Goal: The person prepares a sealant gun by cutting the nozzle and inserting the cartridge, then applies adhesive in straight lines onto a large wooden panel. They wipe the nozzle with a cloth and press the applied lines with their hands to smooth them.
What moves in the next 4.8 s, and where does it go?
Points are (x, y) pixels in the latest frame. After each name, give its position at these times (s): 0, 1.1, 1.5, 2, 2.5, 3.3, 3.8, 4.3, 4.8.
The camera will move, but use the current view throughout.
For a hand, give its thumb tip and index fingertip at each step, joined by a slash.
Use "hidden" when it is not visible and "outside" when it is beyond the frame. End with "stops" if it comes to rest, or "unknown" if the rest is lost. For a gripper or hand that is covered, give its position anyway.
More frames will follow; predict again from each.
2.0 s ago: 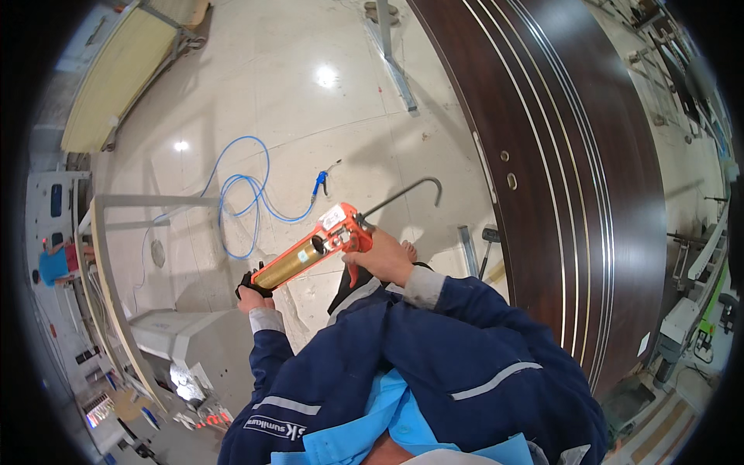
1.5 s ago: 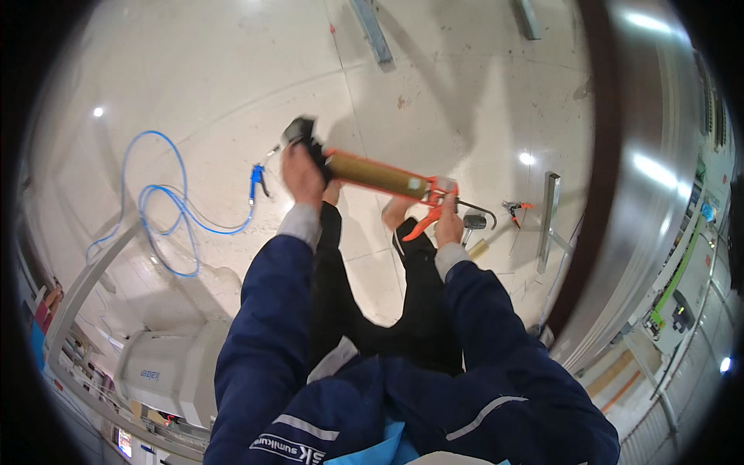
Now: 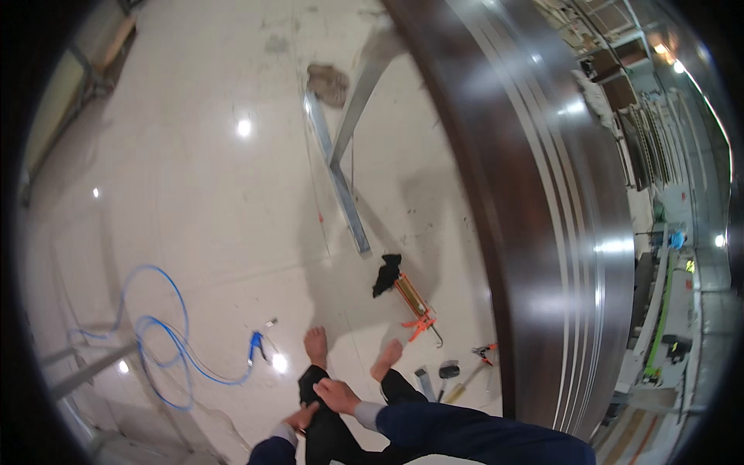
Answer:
long silver trim strip: (585, 192) (585, 192) (526, 360) (519, 331) (512, 355) (487, 393) stops
left hand: (320, 405)/(307, 406) (562, 424)/(570, 414) (575, 435)/(583, 429) (578, 417)/(579, 417) (572, 454)/(573, 453) outside stops
right hand: (314, 385)/(323, 391) (563, 439)/(561, 437) (560, 433)/(558, 431) (565, 443)/(565, 440) outside outside outside stops

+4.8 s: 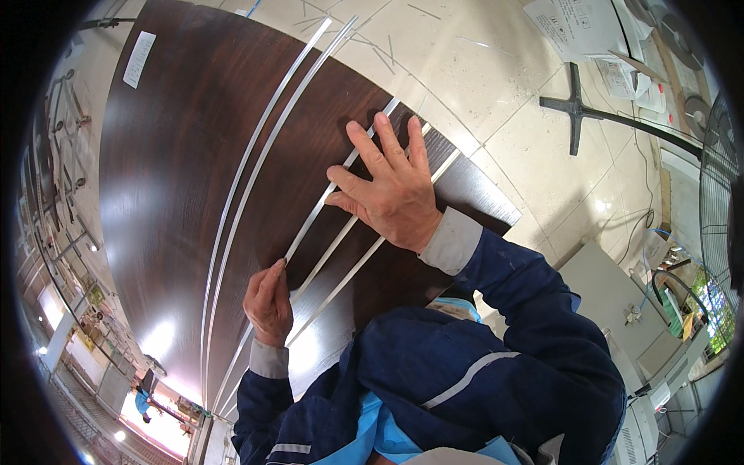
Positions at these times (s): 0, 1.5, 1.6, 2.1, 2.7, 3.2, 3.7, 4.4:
long silver trim strip: (284, 263) (288, 257) (290, 255) (291, 255) (269, 287) (274, 275) (268, 286) (262, 287)
left hand: (280, 273)/(281, 261) (287, 268)/(286, 257) (287, 268)/(286, 257) (290, 266)/(290, 255) (335, 268)/(312, 241) (388, 253)/(334, 211) (393, 250)/(332, 208) (404, 249)/(343, 203)
right hand: (336, 202)/(341, 174) (342, 196)/(349, 160) (347, 196)/(352, 161) (356, 210)/(356, 162) (356, 211)/(359, 157) (372, 198)/(373, 137) (413, 80)/(414, 87) (441, 134)/(457, 81)

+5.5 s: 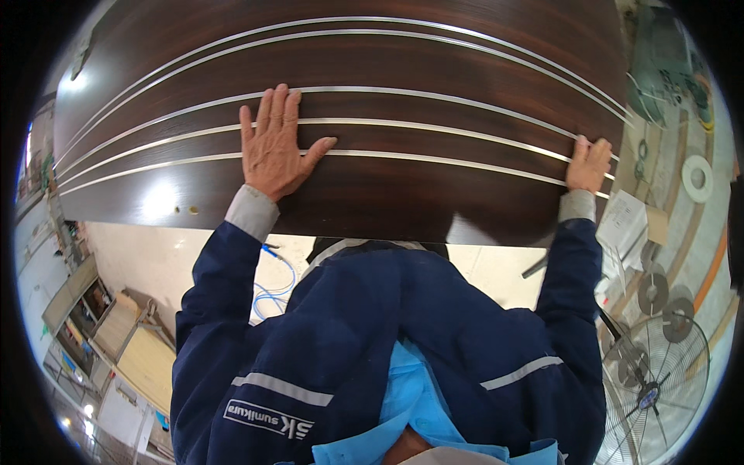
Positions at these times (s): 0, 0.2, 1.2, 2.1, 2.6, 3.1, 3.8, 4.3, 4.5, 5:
left hand: (328, 138)/(294, 90) (330, 138)/(294, 89) (202, 137)/(179, 106) (173, 140)/(159, 110) (135, 155)/(123, 130) (133, 154)/(122, 131) (110, 166)/(103, 144) (97, 172)/(92, 150) (96, 172)/(90, 152) (86, 171)/(78, 156)
right hand: (577, 137)/(601, 138) (490, 126)/(537, 113) (472, 122)/(505, 100) (229, 112)/(259, 79) (256, 113)/(277, 80) (226, 113)/(261, 85) (187, 132)/(193, 105) (153, 120)/(162, 100) (121, 140)/(126, 122) (113, 144)/(120, 125)

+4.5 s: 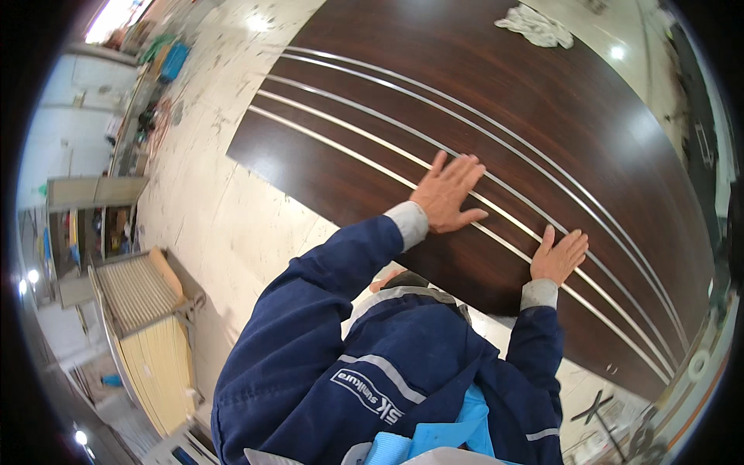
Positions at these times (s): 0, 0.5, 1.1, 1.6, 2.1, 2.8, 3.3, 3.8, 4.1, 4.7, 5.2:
left hand: (479, 213)/(477, 166) (386, 151)/(386, 110) (418, 164)/(407, 119) (319, 138)/(322, 97) (331, 128)/(329, 95) (333, 127)/(330, 94) (332, 127)/(326, 91) (339, 212)/(340, 206) (396, 316)/(395, 311) (513, 343)/(507, 332) (567, 334)/(565, 327)
right hand: (548, 227)/(578, 228) (543, 224)/(576, 226) (499, 179)/(530, 187) (498, 181)/(540, 201) (513, 179)/(553, 201) (436, 240)/(450, 234) (374, 341)/(373, 343) (353, 308)/(347, 307) (359, 353)/(348, 345) (435, 400)/(424, 397) (514, 392)/(510, 390)

